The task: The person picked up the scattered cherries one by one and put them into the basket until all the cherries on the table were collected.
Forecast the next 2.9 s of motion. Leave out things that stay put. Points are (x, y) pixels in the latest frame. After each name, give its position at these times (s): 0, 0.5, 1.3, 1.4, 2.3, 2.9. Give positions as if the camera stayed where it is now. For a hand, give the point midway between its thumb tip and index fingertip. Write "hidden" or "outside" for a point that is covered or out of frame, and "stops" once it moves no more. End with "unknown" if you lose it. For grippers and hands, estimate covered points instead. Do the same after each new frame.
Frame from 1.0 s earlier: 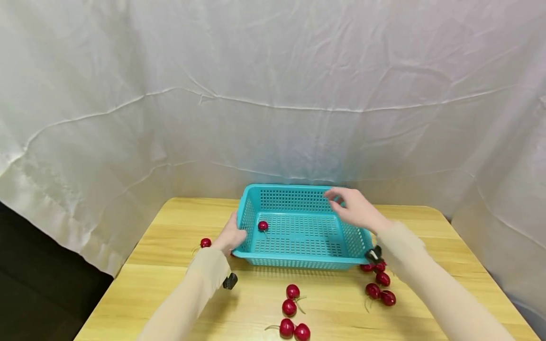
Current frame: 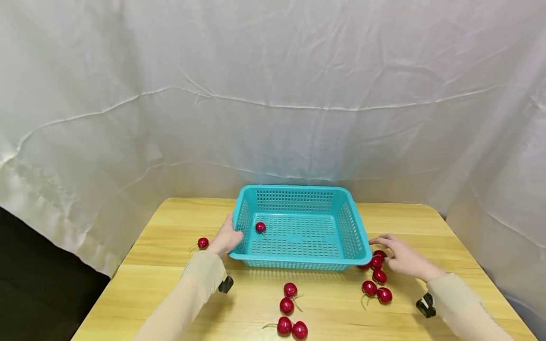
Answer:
red cherry: (380, 256) (380, 256) (386, 260) (388, 259) (394, 236) (376, 208)
right hand: (379, 252) (379, 260) (383, 265) (384, 265) (386, 240) (366, 213)

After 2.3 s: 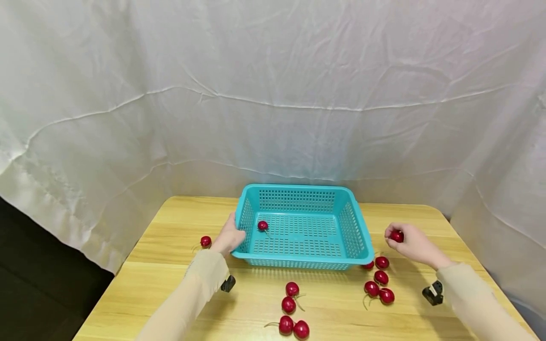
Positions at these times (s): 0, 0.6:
red cherry: (397, 236) (379, 208)
right hand: (388, 240) (368, 213)

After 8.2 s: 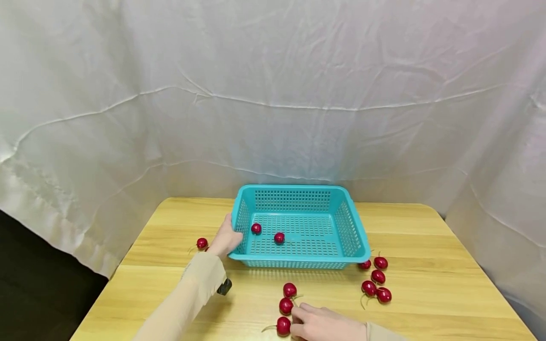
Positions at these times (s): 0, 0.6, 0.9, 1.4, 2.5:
red cherry: hidden hidden hidden (306, 309) (295, 205)
right hand: outside outside (302, 337) (306, 314) (287, 213)

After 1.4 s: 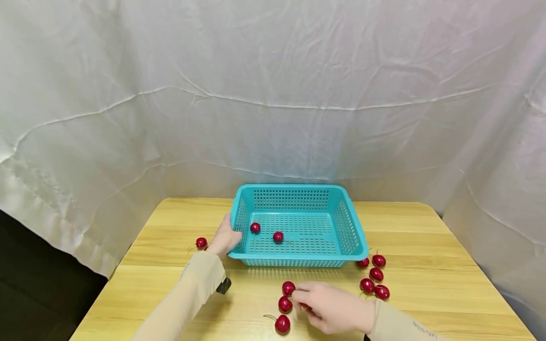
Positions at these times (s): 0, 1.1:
red cherry: (305, 307) (294, 204)
right hand: (305, 312) (286, 212)

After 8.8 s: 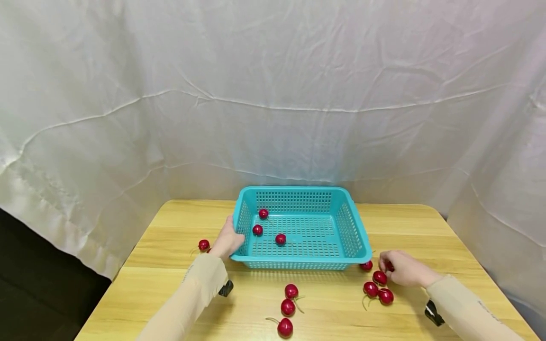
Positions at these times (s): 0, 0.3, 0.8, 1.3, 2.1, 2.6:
red cherry: (389, 266) (389, 259) (389, 244) (382, 225) (340, 204) (313, 184)
right hand: (388, 273) (385, 267) (384, 249) (376, 229) (333, 207) (305, 189)

